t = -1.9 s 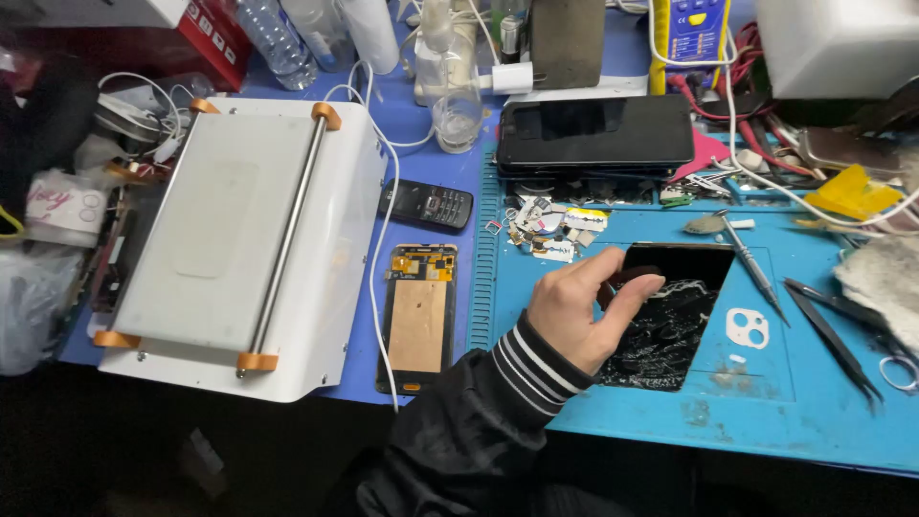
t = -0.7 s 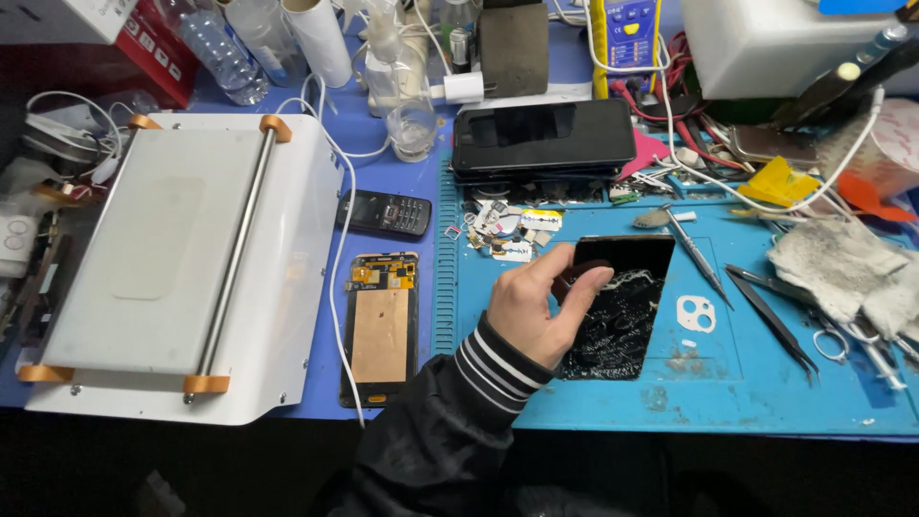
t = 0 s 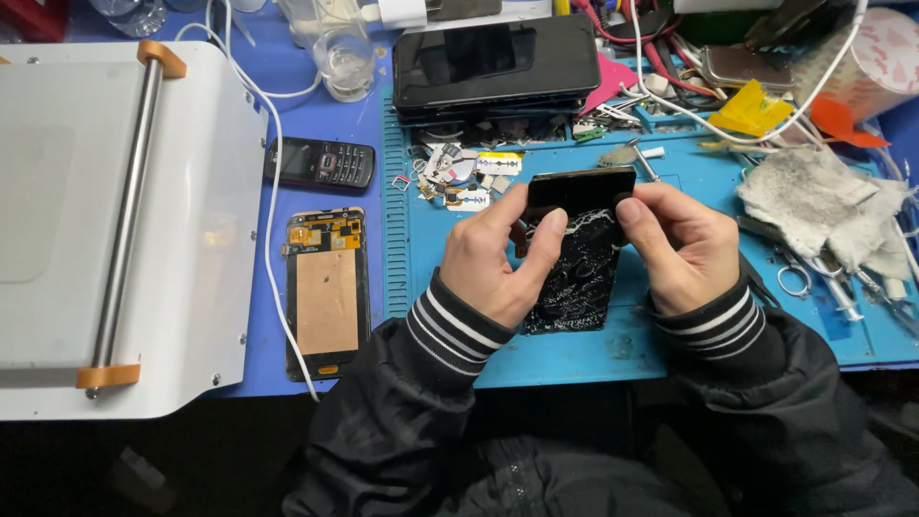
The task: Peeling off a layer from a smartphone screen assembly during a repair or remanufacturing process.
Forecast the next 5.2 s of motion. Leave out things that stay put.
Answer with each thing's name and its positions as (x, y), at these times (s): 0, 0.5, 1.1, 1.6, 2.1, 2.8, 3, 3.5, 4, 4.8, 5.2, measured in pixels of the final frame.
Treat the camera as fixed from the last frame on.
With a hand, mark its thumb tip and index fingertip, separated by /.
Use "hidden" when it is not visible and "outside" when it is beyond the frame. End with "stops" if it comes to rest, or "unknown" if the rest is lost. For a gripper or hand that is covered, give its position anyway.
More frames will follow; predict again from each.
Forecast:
left hand: (555, 218)/(551, 228) (596, 204)/(561, 203) (593, 205)/(562, 202) (588, 207)/(580, 210) (583, 203)/(581, 209) (578, 207)/(575, 208) (577, 207)/(573, 211) (579, 207)/(573, 209) (581, 207)/(574, 213) (574, 213)/(566, 213) (572, 210)/(562, 210)
right hand: (625, 200)/(608, 200) (616, 223)/(603, 215) (611, 236)/(603, 210) (606, 206)/(602, 229) (630, 195)/(614, 229) (611, 202)/(608, 229) (606, 216)/(602, 218) (609, 217)/(603, 223) (612, 212)/(603, 227) (622, 245)/(619, 220) (625, 234)/(622, 227)

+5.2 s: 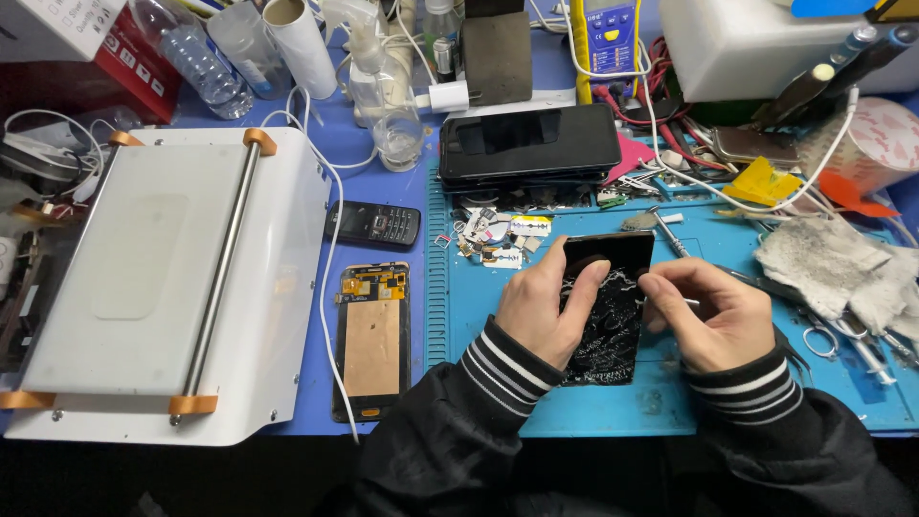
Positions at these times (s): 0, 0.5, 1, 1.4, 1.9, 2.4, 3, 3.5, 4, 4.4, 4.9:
right hand: (648, 290)/(645, 283) (646, 288)/(645, 283) (675, 279)/(657, 276) (648, 299)/(658, 282) (631, 257)/(629, 276) (649, 263)/(642, 286) (655, 272)/(646, 293) (615, 281)/(631, 276) (616, 286)/(628, 280) (625, 275)/(633, 288) (650, 275)/(651, 293)

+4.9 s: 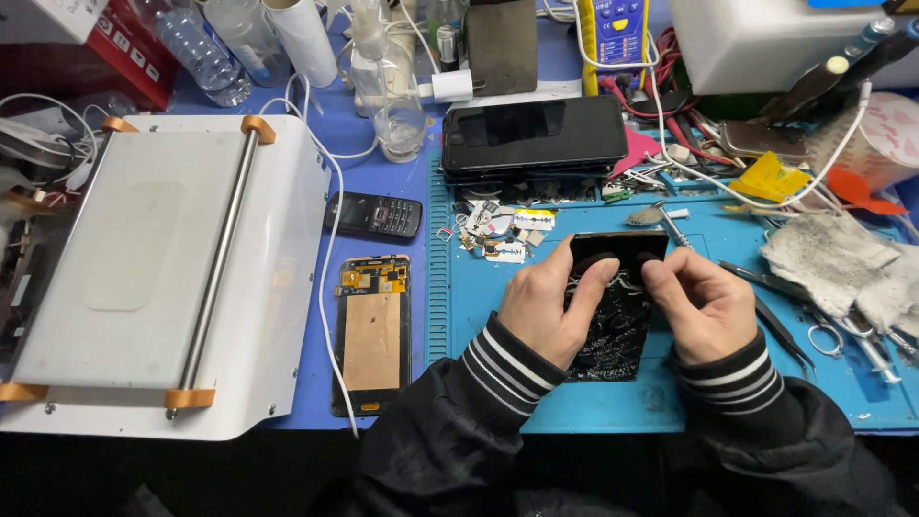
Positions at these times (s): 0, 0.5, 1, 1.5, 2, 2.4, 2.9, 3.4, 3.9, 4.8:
left hand: (607, 269)/(604, 260) (607, 265)/(600, 258) (613, 265)/(605, 266) (607, 266)/(604, 261) (655, 280)/(610, 235) (636, 274)/(598, 263) (653, 269)/(596, 262) (656, 286)/(593, 274) (619, 283)/(611, 267) (643, 274)/(594, 280)
right hand: (651, 273)/(652, 291) (647, 305)/(662, 292) (639, 290)/(651, 280) (642, 291)/(643, 287) (644, 291)/(641, 290) (637, 293)/(637, 285) (633, 292)/(632, 287) (640, 290)/(633, 286) (630, 294)/(631, 285) (632, 292)/(633, 284)

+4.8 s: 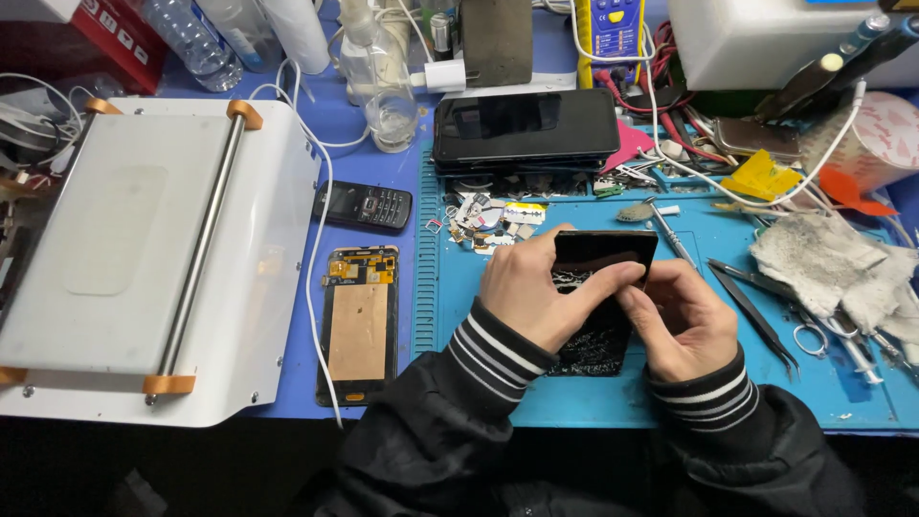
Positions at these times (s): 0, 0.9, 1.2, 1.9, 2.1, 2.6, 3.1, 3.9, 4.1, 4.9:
left hand: (632, 269)/(582, 274) (606, 276)/(579, 271) (626, 277)/(585, 253) (630, 265)/(579, 268) (613, 277)/(575, 275) (615, 262)/(591, 277) (620, 306)/(603, 271) (613, 256)/(600, 263) (606, 273)/(596, 260) (593, 276)/(591, 258)
right hand: (623, 288)/(624, 279) (621, 286)/(622, 278) (624, 296)/(626, 278) (624, 289)/(625, 280) (620, 293)/(622, 287) (617, 293)/(616, 284) (619, 291)/(621, 284) (616, 287)/(620, 280) (617, 284)/(622, 277) (654, 264)/(622, 281)

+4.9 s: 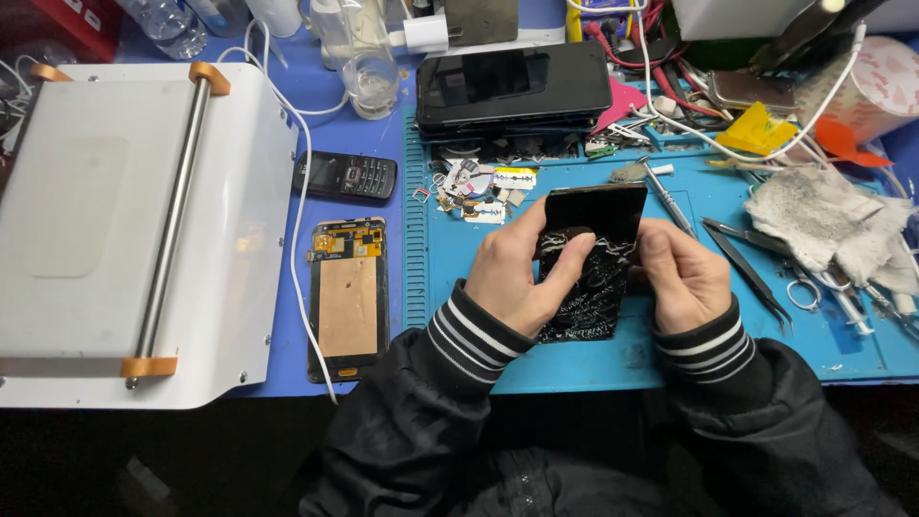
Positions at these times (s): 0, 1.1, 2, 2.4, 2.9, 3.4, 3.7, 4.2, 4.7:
right hand: (648, 225)/(614, 245) (622, 240)/(619, 232) (614, 251)/(614, 245) (633, 232)/(635, 247) (641, 247)/(630, 254) (618, 261)/(622, 245) (627, 247)/(626, 246) (634, 235)/(634, 250) (644, 239)/(640, 257)

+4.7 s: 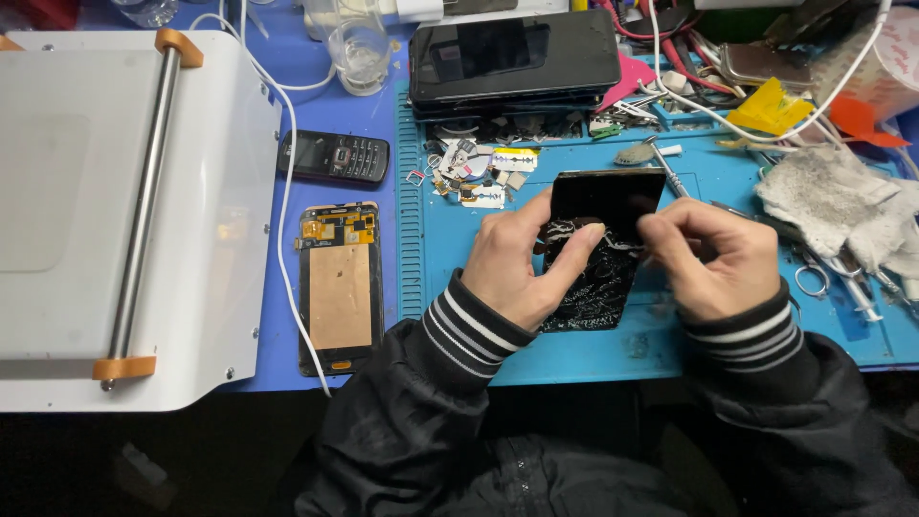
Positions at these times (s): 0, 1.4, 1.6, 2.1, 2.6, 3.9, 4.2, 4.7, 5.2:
left hand: (592, 231)/(590, 200) (589, 232)/(582, 220) (593, 233)/(589, 223) (587, 233)/(582, 216) (590, 234)/(586, 221) (582, 229)/(583, 223) (576, 215)/(586, 207) (605, 236)/(578, 209) (639, 237)/(580, 223)
right hand: (650, 225)/(646, 243) (611, 243)/(614, 238) (621, 270)/(625, 237) (602, 249)/(612, 246) (604, 240)/(614, 247) (595, 262)/(615, 248) (593, 269)/(603, 242) (590, 279)/(594, 239) (591, 271)/(596, 244)

